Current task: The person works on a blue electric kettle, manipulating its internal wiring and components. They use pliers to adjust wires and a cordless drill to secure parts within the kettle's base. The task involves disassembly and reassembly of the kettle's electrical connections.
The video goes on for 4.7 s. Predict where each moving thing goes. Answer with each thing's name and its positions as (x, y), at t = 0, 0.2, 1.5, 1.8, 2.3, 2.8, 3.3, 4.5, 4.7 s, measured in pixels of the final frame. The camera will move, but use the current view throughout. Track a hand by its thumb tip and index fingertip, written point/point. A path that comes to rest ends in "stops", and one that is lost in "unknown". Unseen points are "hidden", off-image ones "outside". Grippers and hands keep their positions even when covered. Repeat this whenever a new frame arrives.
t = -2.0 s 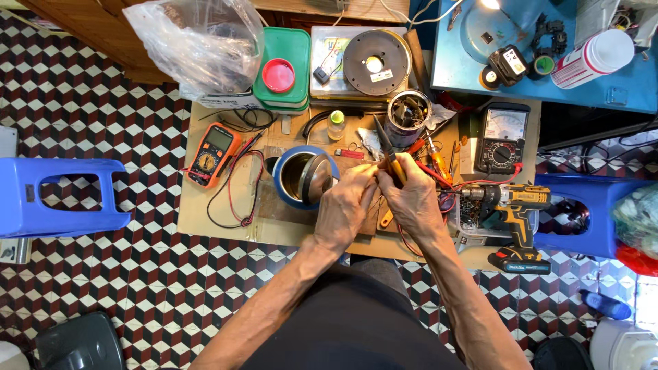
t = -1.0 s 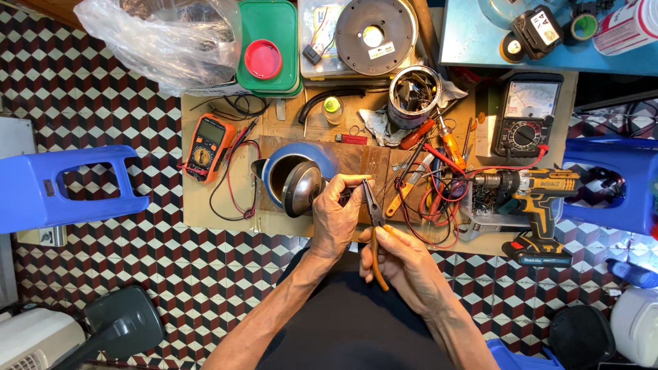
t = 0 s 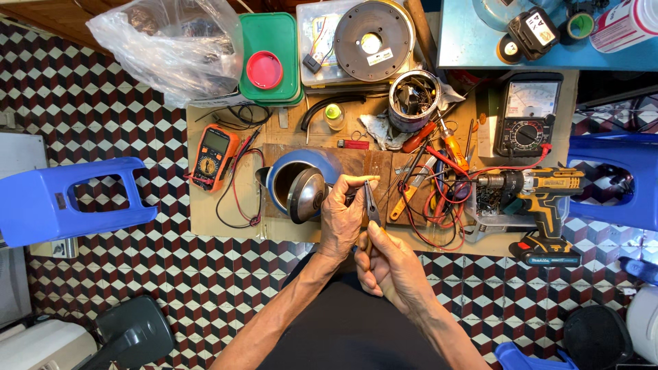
orange-handled needle-nose pliers: (372, 224) (372, 224) (390, 230) (390, 238) (366, 239) (353, 239) (367, 241) stops
left hand: (371, 184)/(371, 181) (372, 184)/(371, 180) (371, 196)/(373, 185) (372, 198)/(369, 191) (368, 196)/(365, 191) (365, 201)/(363, 192) (368, 201)/(366, 192) stops
right hand: (379, 225)/(363, 246) (378, 225)/(363, 245) (400, 231)/(390, 252) (396, 242)/(374, 253) (371, 240)/(348, 246) (358, 239)/(335, 245) (371, 242)/(356, 262) (368, 240)/(356, 259) (367, 239)/(355, 259)

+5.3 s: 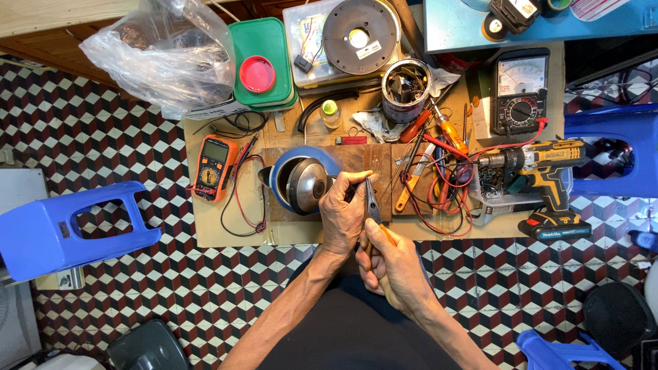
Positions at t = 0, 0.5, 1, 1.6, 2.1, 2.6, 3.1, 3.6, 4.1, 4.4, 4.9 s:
orange-handled needle-nose pliers: (373, 221) (377, 221) (391, 220) (392, 222) (392, 222) (387, 222) hidden hidden hidden hidden hidden
small white kettle switch: hidden hidden hidden hidden hidden hidden hidden hidden (359, 214) (347, 197) (334, 186)
left hand: (373, 181)/(370, 176) (374, 179)/(371, 171) (372, 182)/(374, 173) (372, 184)/(377, 174) (374, 188)/(378, 177) (372, 187)/(375, 175) (377, 192)/(375, 178) (326, 217)/(332, 211) (347, 211)/(338, 196) (333, 195)/(332, 188) (330, 192)/(325, 185)
right hand: (375, 223)/(365, 245) (379, 224)/(363, 241) (397, 221)/(378, 240) (400, 221)/(387, 242) (400, 223)/(390, 248) (393, 229)/(380, 250) (411, 189)/(408, 173) (380, 177)/(371, 166) (372, 185)/(366, 179) (365, 187)/(358, 180) (364, 187)/(357, 182)

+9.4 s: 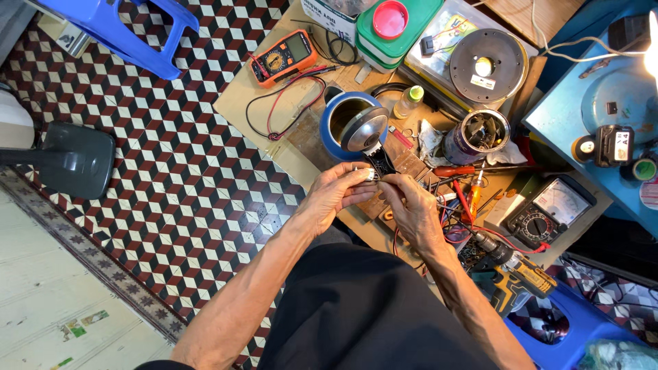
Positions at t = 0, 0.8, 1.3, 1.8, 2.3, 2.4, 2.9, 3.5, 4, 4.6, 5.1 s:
blue electric kettle with steel lid: (354, 125) (354, 125) (354, 125) (354, 125) (354, 125) (354, 125) (343, 149) (338, 152) (337, 149) (338, 150) (342, 147)
left hand: (363, 171)/(369, 167) (366, 171)/(371, 170) (364, 172)/(373, 172) (368, 166)/(372, 167) (379, 187)/(371, 157) (373, 189)/(374, 154) (369, 177)/(375, 167) (351, 188)/(383, 149) (358, 190)/(377, 176) (370, 183)/(382, 174) (372, 174)/(386, 169)
right hand: (383, 187)/(384, 179) (384, 189)/(384, 182) (385, 190)/(384, 181) (386, 180)/(389, 173) (393, 183)/(389, 180) (391, 184)/(387, 180) (386, 186)/(382, 184) (381, 197)/(378, 192) (381, 196)/(377, 191) (377, 198)/(380, 195) (382, 191)/(389, 188)

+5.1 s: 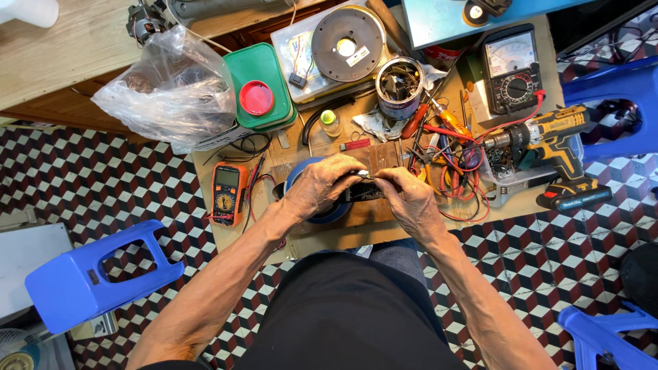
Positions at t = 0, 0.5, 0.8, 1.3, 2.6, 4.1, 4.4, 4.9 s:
blue electric kettle with steel lid: (317, 189) (315, 185) (316, 182) (315, 181) (305, 173) stops
small white kettle switch: (362, 174) (363, 174) (363, 177) (363, 179) (359, 198) (355, 178) (354, 178) (349, 187)
left hand: (357, 181)/(362, 167) (361, 183)/(363, 169) (359, 184)/(363, 172) (361, 186)/(364, 172) (361, 207)/(357, 182) (350, 181)/(342, 169) (352, 182)/(344, 170) (360, 177)/(348, 176)
right hand: (378, 183)/(379, 175) (377, 185)/(377, 175) (383, 190)/(377, 176) (380, 191)/(375, 177) (395, 196)/(388, 186) (371, 175)/(378, 169) (371, 173)/(379, 167) (368, 180)/(377, 171)

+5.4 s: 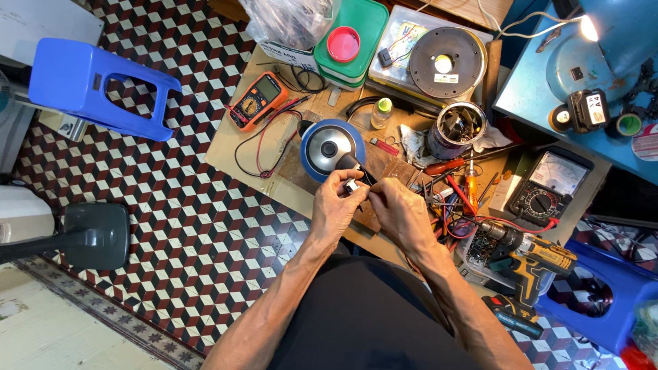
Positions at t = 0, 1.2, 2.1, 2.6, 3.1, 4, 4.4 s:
small white kettle switch: (352, 186) (353, 189) (357, 191) (359, 189) (360, 187) (361, 191) (362, 194)
left hand: (366, 187)/(360, 172) (347, 182)/(351, 172) (351, 183)/(351, 178) (353, 183)/(353, 176) (360, 184)/(358, 175) (358, 187)/(359, 180) (361, 190)/(359, 185)

